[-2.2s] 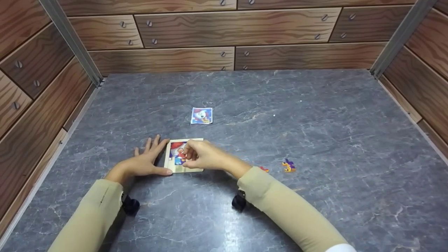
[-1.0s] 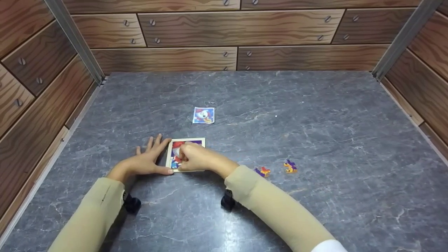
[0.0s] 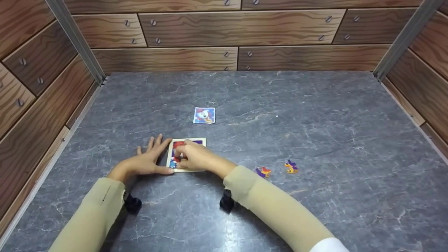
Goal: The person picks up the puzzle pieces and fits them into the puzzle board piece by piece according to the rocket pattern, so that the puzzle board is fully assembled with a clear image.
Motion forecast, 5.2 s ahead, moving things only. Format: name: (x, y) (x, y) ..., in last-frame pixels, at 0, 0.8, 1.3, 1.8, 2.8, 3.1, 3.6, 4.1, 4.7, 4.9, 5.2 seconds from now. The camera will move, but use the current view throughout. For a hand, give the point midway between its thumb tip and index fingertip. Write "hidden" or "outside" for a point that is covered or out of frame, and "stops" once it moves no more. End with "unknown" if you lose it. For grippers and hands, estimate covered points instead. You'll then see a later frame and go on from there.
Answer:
right hand: (185, 165) (184, 165) (191, 161) (192, 161) (229, 163) (251, 166) (270, 173) (269, 176) (271, 177) (271, 175) (268, 172)

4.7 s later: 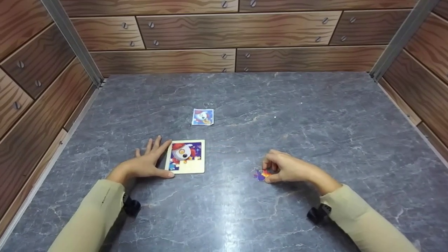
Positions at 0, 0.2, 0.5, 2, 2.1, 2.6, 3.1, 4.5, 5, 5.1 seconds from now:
purple and red-orange puzzle piece: (261, 175) (260, 174) (258, 170) (208, 157) (204, 157) (190, 154) (184, 161) (182, 165) stops
right hand: (270, 178) (270, 176) (267, 173) (219, 162) (215, 162) (201, 159) (196, 165) (193, 168) stops

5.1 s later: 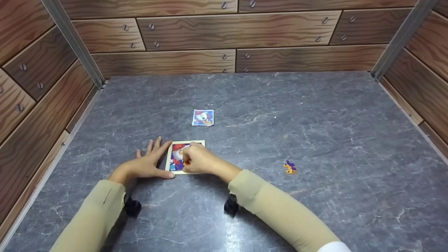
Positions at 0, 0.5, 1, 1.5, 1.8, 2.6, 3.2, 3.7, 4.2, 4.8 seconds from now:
right hand: (194, 169) (192, 168) (191, 171) (193, 168) (194, 167) (225, 166) (271, 162) (296, 169) (297, 173) (297, 173)

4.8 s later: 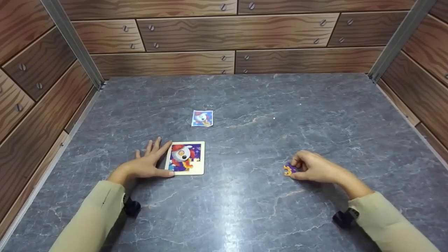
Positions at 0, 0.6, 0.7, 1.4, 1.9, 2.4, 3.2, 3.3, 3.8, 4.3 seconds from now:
purple and yellow puzzle piece: (290, 169) (276, 160) (272, 159) (238, 158) (213, 159) (200, 162) (196, 166) stops
right hand: (296, 174) (283, 165) (279, 164) (246, 164) (223, 164) (211, 166) (206, 169) stops

